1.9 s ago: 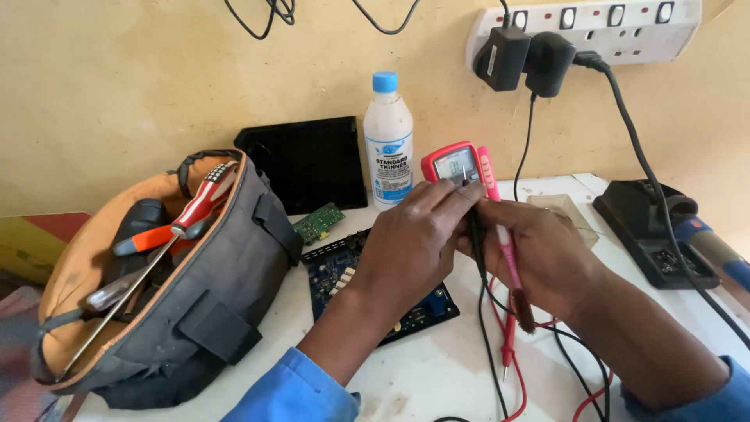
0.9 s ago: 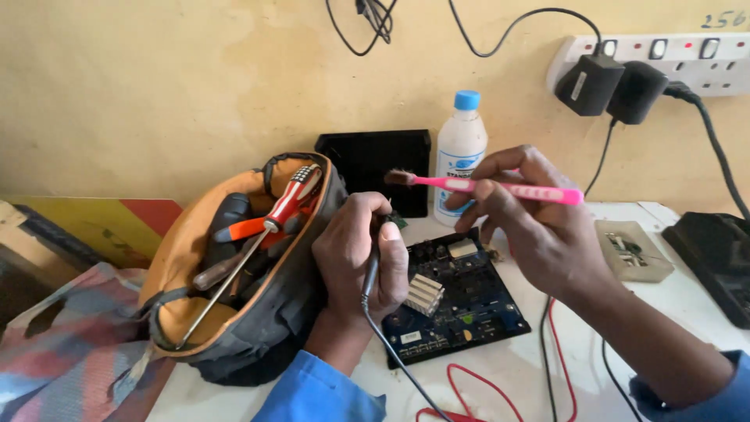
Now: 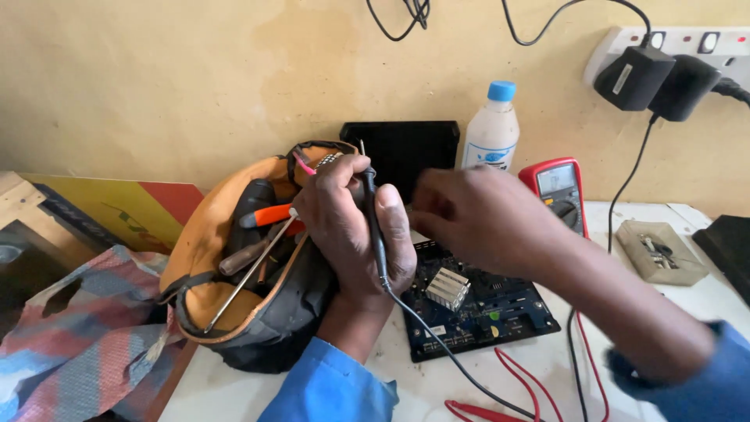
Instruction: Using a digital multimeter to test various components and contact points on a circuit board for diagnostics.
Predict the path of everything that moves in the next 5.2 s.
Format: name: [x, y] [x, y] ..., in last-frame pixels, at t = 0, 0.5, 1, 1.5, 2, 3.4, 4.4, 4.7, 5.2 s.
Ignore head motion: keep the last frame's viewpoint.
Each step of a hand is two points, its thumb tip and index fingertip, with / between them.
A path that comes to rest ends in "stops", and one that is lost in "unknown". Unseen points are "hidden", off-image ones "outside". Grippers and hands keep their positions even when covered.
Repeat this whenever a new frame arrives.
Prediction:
black multimeter probe: [375, 220] [462, 267] [436, 255] [437, 268] [445, 264] [393, 222] [374, 153] [413, 169] [477, 219]
red multimeter probe: [483, 413] [483, 413] [529, 334] [613, 351] [607, 379] [725, 171] [592, 304] [599, 283] [578, 274]
blue circuit board in black tray: [475, 293] [475, 293] [474, 292] [467, 320] [468, 304] [486, 298] stops
left hand: [388, 191]/[365, 161] [486, 228]/[490, 204] [447, 246]/[447, 243] [449, 270]/[452, 264] [455, 254]/[455, 252] [434, 191]/[427, 220] [400, 116]/[409, 124] [475, 147]/[456, 166] [514, 269]/[497, 226]
right hand: [412, 219]/[424, 216] [516, 407]/[508, 396] [541, 358]/[555, 363] [579, 339]/[591, 346] [574, 345]/[512, 307] [743, 175]/[680, 167] [545, 282]/[535, 280] [594, 228]/[584, 230] [594, 217]/[607, 215]

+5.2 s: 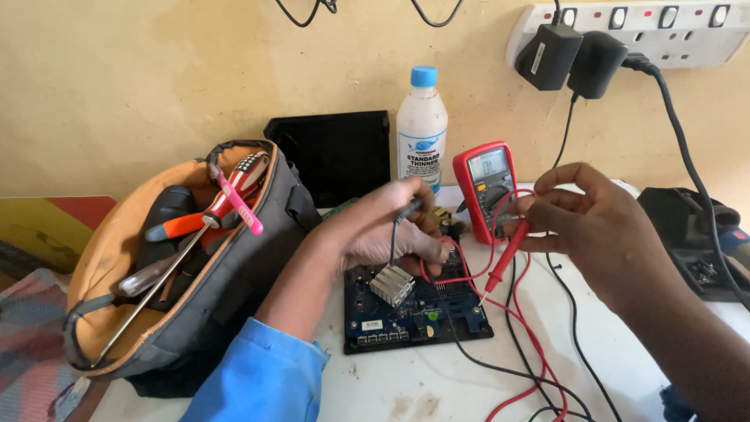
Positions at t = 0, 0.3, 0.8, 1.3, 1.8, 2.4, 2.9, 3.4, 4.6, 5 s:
black multimeter probe: [408, 210] [372, 174] [372, 186] [366, 190] [281, 167] [376, 269] [381, 267] [379, 259] [373, 256] [361, 244]
red multimeter probe: [506, 258] [446, 286] [422, 291] [621, 171] [724, 80] [489, 232] [453, 255] [447, 259] [476, 243] [475, 225]
left hand: [447, 258]/[429, 215] [431, 193]/[430, 190] [425, 188]/[428, 183] [410, 194]/[378, 186] [335, 115]/[357, 127] [415, 274]/[412, 260] [417, 258]/[416, 249] [417, 258]/[416, 248] [403, 254]/[400, 270] [395, 252]/[392, 264]
right hand: [519, 199]/[532, 196] [471, 240]/[461, 236] [435, 297]/[455, 264] [562, 188]/[495, 182] [686, 106]/[692, 77] [489, 263]/[464, 232] [461, 259]/[434, 234] [452, 267]/[422, 250] [449, 241]/[444, 238] [440, 226]/[442, 230]

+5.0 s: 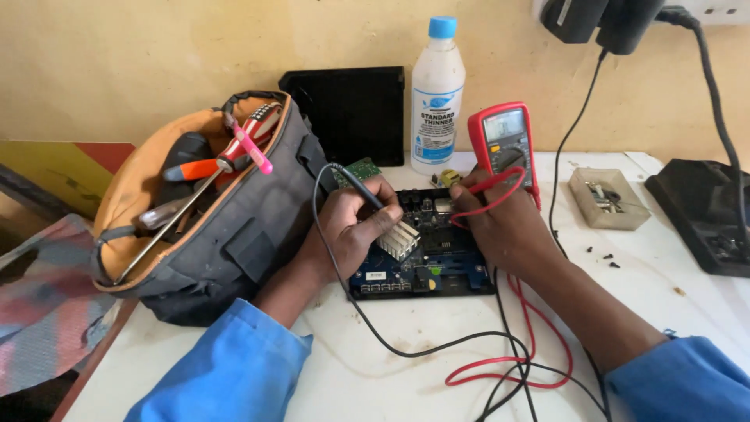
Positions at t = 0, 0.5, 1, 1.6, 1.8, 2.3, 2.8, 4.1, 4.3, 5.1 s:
black multimeter probe: [367, 193] [366, 192] [336, 230] [340, 225] [342, 225] [351, 226] [357, 224] [353, 183] [353, 178] [368, 181]
blue circuit board in black tray: [421, 245] [421, 245] [421, 245] [421, 245] [421, 245] [421, 245] [423, 235] [433, 229] stops
left hand: [400, 202]/[396, 215] [398, 201]/[397, 216] [369, 244]/[365, 255] [364, 248]/[359, 265] [364, 251]/[361, 264] [374, 254]/[369, 259] [375, 238]/[365, 250] [380, 192]/[370, 187] [371, 186]/[370, 187] [380, 184]/[376, 188]
right hand: [447, 183]/[450, 189] [452, 187]/[449, 191] [454, 189]/[450, 191] [454, 186]/[452, 193] [455, 185]/[452, 190] [458, 196]/[457, 203] [463, 195]/[464, 195] [469, 186]/[463, 181] [465, 182]/[463, 174] [468, 187]/[465, 180]

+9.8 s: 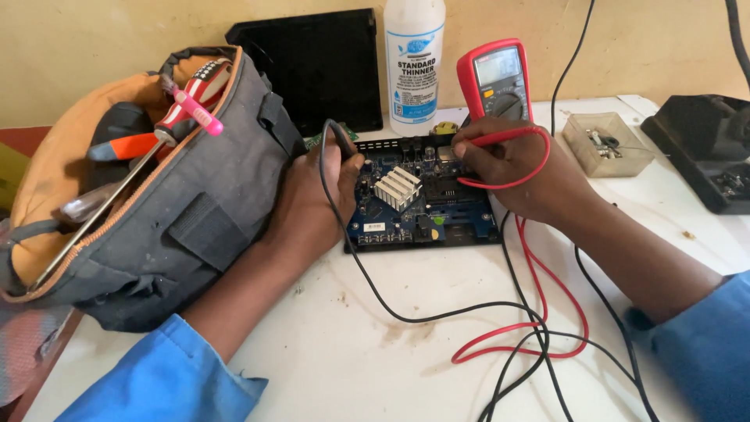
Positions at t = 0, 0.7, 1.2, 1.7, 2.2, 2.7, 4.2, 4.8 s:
red multimeter probe: [489, 138] [489, 140] [490, 139] [496, 134] [485, 138] [473, 139] stops
right hand: [457, 143]/[450, 139] [459, 145]/[450, 139] [459, 144]/[449, 142] [465, 137]/[460, 135] [452, 143]/[452, 139] [442, 148]/[442, 139] [441, 148]/[434, 132] [448, 140]/[437, 127]

